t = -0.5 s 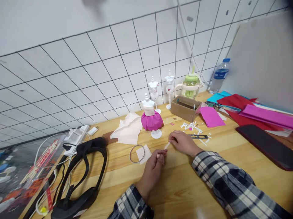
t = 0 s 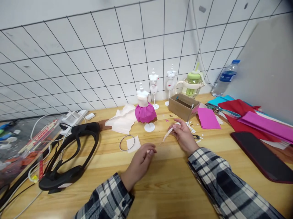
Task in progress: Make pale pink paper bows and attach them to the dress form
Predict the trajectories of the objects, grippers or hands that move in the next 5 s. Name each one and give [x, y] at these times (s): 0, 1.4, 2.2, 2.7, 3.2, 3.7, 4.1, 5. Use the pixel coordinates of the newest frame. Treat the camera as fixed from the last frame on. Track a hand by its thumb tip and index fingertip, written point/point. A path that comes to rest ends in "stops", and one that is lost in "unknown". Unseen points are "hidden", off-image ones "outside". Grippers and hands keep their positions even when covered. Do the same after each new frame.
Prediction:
pale pink pleated paper bow: [149, 151] [143, 151] [148, 154] [139, 141] [151, 148] stops
thin pale pink paper strip: [168, 133] [152, 145] [155, 150] [149, 151] [156, 160] [159, 162] hidden hidden
left hand: [151, 150]/[155, 152] [151, 149]/[153, 153] [157, 153]/[156, 158] [143, 146]/[143, 139] [149, 154]/[153, 149] [148, 154]/[152, 148] [145, 157]/[152, 148] [150, 149]/[152, 149]
right hand: [172, 125]/[174, 121] [156, 143]/[155, 143] [156, 147]/[158, 147] [155, 147]/[153, 145] [151, 153]/[153, 151] [152, 151]/[154, 150] [152, 151]/[153, 150] [152, 151]/[152, 147]

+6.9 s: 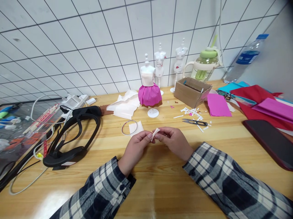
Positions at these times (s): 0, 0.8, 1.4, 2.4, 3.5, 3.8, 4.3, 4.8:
left hand: [154, 134]/[154, 140] [154, 136]/[154, 139] [153, 137]/[153, 140] [154, 134]/[157, 141] [157, 138]/[156, 137] [156, 135]/[153, 135] [154, 135]/[151, 133] [152, 135]/[149, 132]
right hand: [155, 136]/[153, 135] [155, 136]/[155, 136] [154, 138]/[155, 139] [160, 132]/[156, 128] [156, 135]/[157, 134] [156, 134]/[157, 135] [154, 136]/[156, 133] [154, 137]/[155, 133]

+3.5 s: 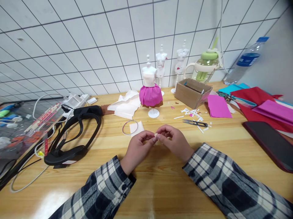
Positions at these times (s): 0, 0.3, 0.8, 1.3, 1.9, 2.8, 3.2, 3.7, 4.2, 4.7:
pale pink pleated paper bow: [156, 136] [154, 133] [154, 135] [153, 137] [158, 139] [156, 137] [152, 131] [152, 134] stops
left hand: [158, 138]/[156, 137] [156, 135]/[153, 135] [155, 135]/[151, 133] [153, 135]/[149, 132] [157, 138]/[145, 138] [161, 144]/[153, 137] [156, 136]/[145, 133] [155, 139]/[150, 132] [156, 137]/[153, 135] [159, 140]/[158, 139]

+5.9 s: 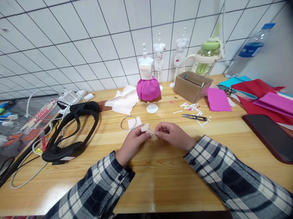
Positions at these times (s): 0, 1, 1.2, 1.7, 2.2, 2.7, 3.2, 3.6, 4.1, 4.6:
pale pink pleated paper bow: [147, 129] [150, 129] [150, 130] [151, 129] [155, 128] [154, 128] [153, 129] [153, 131] [152, 131] [152, 128]
left hand: [153, 134]/[151, 135] [155, 134]/[155, 135] [158, 134]/[155, 134] [159, 137]/[158, 134] [157, 134]/[152, 136] [156, 132]/[154, 134] [155, 133]/[152, 135] [156, 135]/[154, 136] [155, 132]/[152, 133] [154, 130]/[152, 129]
right hand: [155, 134]/[156, 135] [157, 131]/[158, 134] [155, 132]/[157, 134] [154, 131]/[153, 131] [156, 129]/[157, 128] [155, 130]/[153, 123] [154, 134]/[152, 124] [156, 130]/[153, 123] [153, 132]/[156, 131] [155, 129]/[158, 130]

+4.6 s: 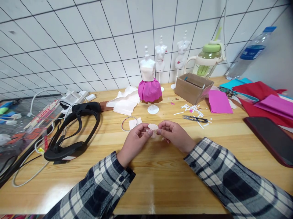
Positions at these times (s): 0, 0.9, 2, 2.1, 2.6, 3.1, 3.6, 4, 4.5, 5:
left hand: [155, 131]/[153, 130] [154, 132]/[151, 132] [150, 131]/[152, 126] [153, 132]/[153, 131] [156, 134]/[155, 137] [157, 136]/[157, 139] [156, 136]/[156, 138] [156, 135]/[155, 137] [149, 130]/[152, 131] [149, 129]/[149, 128]
right hand: [155, 130]/[158, 131] [156, 131]/[157, 132] [158, 130]/[159, 119] [158, 131]/[158, 120] [156, 134]/[156, 118] [158, 134]/[155, 133] [158, 135]/[155, 132] [157, 131]/[158, 134] [158, 130]/[161, 134] [161, 125]/[162, 131]

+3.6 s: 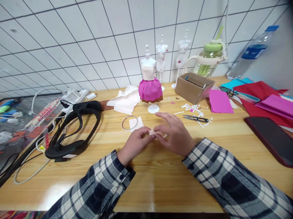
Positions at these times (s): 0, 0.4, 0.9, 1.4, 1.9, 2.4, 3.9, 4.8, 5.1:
pale pink pleated paper bow: [153, 133] [155, 131] [156, 131] [153, 125] [150, 125] [151, 126] [159, 129] [158, 129] hidden
thin pale pink paper strip: hidden hidden hidden [165, 136] [173, 116] [176, 114] stops
thin roll of double-sided tape: [130, 122] [130, 122] [130, 122] [130, 122] [130, 122] [130, 122] [138, 119] [148, 128] [147, 130]
left hand: [157, 135]/[156, 138] [156, 134]/[156, 136] [149, 129]/[152, 130] [149, 128]/[149, 127] [148, 125]/[147, 124] [148, 126]/[146, 125] [140, 129]/[139, 129] [152, 138]/[155, 137] [151, 138]/[154, 136]
right hand: [159, 134]/[155, 131] [158, 130]/[159, 133] [158, 129]/[162, 133] [161, 124]/[162, 130] [176, 118]/[173, 117] [166, 126]/[164, 119] [159, 131]/[159, 124] [157, 134]/[157, 128] [157, 132]/[156, 134]

